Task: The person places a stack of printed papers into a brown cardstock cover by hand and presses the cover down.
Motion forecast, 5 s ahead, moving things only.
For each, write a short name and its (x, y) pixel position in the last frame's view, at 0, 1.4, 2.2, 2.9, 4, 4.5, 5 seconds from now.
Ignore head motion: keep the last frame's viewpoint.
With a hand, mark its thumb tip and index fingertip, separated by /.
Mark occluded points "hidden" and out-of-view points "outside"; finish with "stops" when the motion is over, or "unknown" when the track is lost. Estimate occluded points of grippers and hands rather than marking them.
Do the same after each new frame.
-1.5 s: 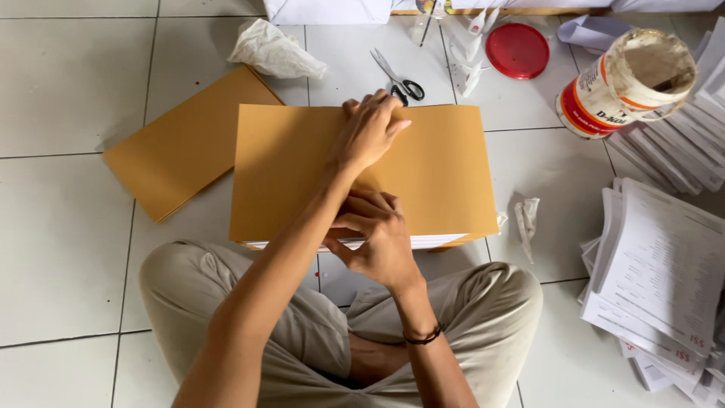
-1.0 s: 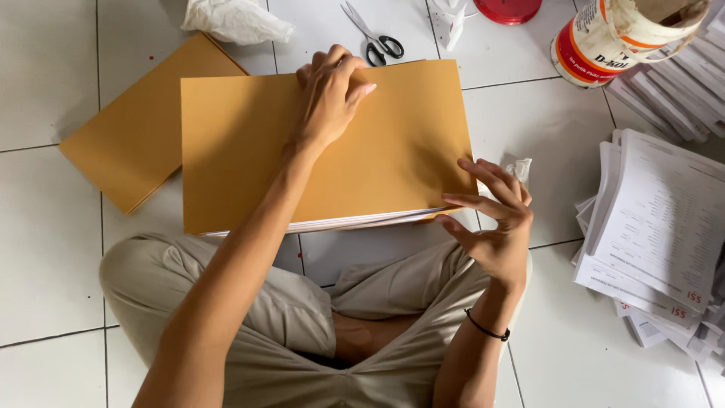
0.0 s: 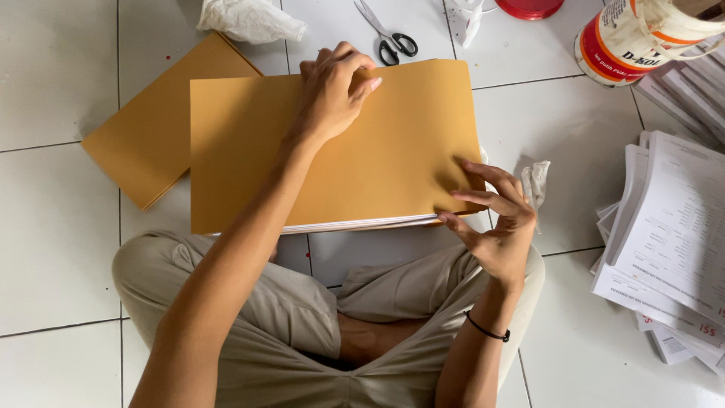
stack of printed papers with tan backing: (677, 227) (677, 227) (677, 227) (677, 227) outside (676, 245) (465, 351)
left hand: (375, 86)/(373, 84) (381, 89)/(370, 82) (253, 185)/(238, 138) (393, 172)/(393, 125) (578, 288)/(585, 292) (617, 311)/(570, 208) (345, 294)/(338, 274)
right hand: (437, 216)/(453, 204) (340, 221)/(345, 177) (382, 205)/(401, 163) (387, 212)/(416, 165) (686, 274)/(688, 258) unknown

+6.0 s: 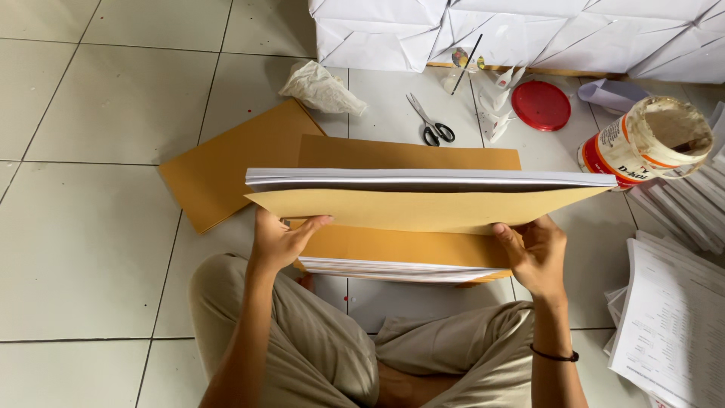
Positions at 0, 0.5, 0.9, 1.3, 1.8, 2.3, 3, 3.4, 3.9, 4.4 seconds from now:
stack of printed papers with tan backing: (425, 202) (421, 189) (409, 198) (403, 196) (397, 197) stops
left hand: (332, 227)/(317, 200) (343, 187)/(338, 182) (329, 207)/(308, 210) (322, 216)/(312, 204) (314, 229)/(308, 207) (315, 238)/(302, 207) (312, 270)/(309, 227) (302, 272)/(305, 222) stops
right hand: (501, 231)/(506, 219) (511, 223)/(505, 209) (494, 230)/(509, 212) (493, 236)/(507, 212) (489, 242)/(507, 213) (486, 245)/(502, 215) (482, 282)/(510, 232) (482, 278)/(503, 236) stops

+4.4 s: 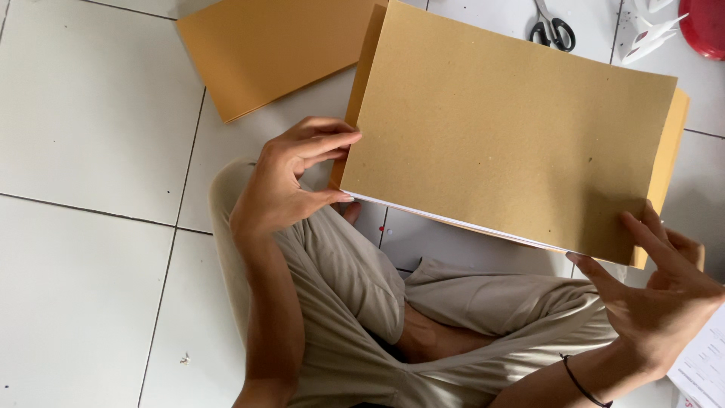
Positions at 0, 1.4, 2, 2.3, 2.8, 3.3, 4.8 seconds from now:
right hand: (577, 258)/(638, 214) (591, 264)/(639, 240) (589, 263)/(636, 241) (590, 264)/(638, 241) (599, 268)/(642, 248) (598, 265)/(637, 247) (596, 268)/(639, 242)

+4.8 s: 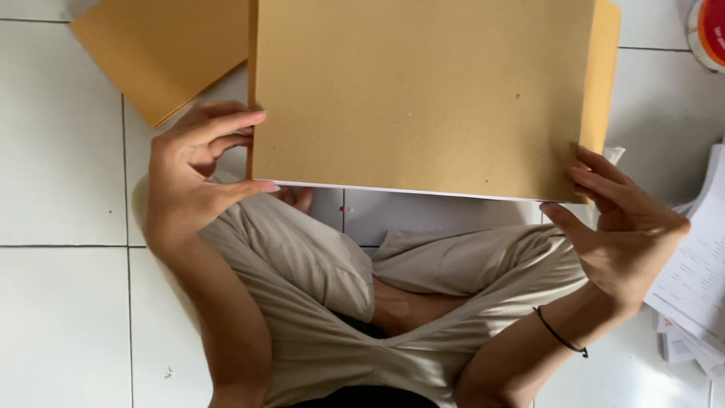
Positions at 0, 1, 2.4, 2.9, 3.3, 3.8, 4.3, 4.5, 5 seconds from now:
orange-brown cardstock cover sheet: (170, 43) (170, 43) (170, 43) (170, 43) (170, 43) (142, 7) (136, 0) (135, 7) outside
left hand: (281, 194)/(260, 120) (275, 196)/(255, 120) (303, 91)/(326, 111) (208, 70)/(193, 35) (241, 83)/(226, 51) (235, 69)/(221, 58) (228, 67)/(230, 59) (232, 49)/(236, 53) outside
right hand: (545, 214)/(583, 179) (538, 207)/(580, 169) (566, 151)/(532, 142) (605, 181)/(603, 178) (563, 155)/(565, 142) (171, 98)/(151, 66) (174, 97)/(154, 61) (179, 97)/(159, 64) (192, 67)/(202, 17)

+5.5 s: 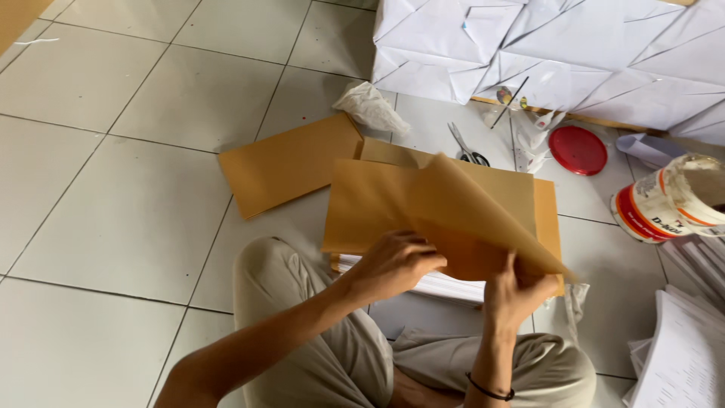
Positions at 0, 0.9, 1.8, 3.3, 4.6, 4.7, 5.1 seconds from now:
orange-brown cardstock cover sheet: (436, 221) (475, 209) (459, 203) (453, 198) (448, 186) (448, 187) (457, 198)
left hand: (432, 277)/(441, 269) (365, 200)/(355, 188) (356, 192)/(347, 187) (357, 201)/(345, 190) (362, 202)/(351, 192) (362, 202)/(351, 192) (431, 204)/(436, 181)
right hand: (491, 247)/(533, 234) (556, 261)/(571, 261) (548, 262)/(570, 262) (549, 265)/(565, 262) (456, 228)/(471, 196) stops

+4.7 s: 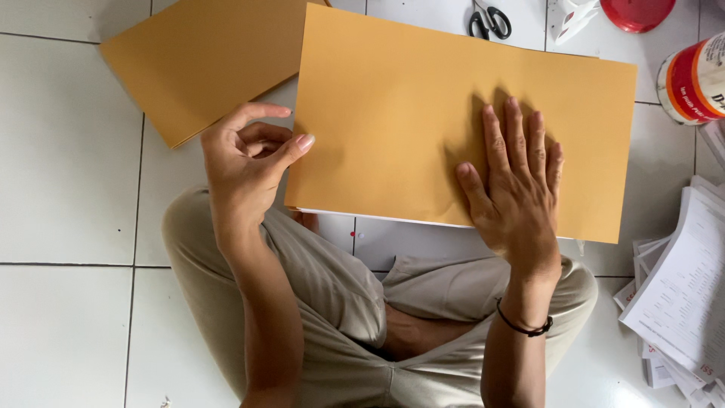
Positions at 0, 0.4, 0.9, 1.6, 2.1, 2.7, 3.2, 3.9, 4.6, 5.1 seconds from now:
orange-brown cardstock cover sheet: (459, 125) (464, 134) (466, 134) (447, 133) (467, 139) (451, 133) (461, 136) (463, 139) (468, 141) (474, 146)
left hand: (310, 144)/(291, 125) (424, 137)/(435, 100) (474, 71)/(474, 54) (475, 71)/(479, 55) (476, 68)/(476, 56) (493, 87)/(478, 57) (495, 84)/(495, 49) (573, 87)/(571, 65) (572, 87)/(569, 67) (528, 140)/(550, 88)
right hand: (467, 172)/(493, 116) (466, 174)/(492, 117) (465, 174)/(501, 117) (548, 255)/(571, 234) (542, 238)/(561, 237) (512, 239)/(541, 197) (517, 199)/(551, 148) (546, 253)/(568, 199) (553, 256)/(576, 195) (504, 222)/(526, 174)

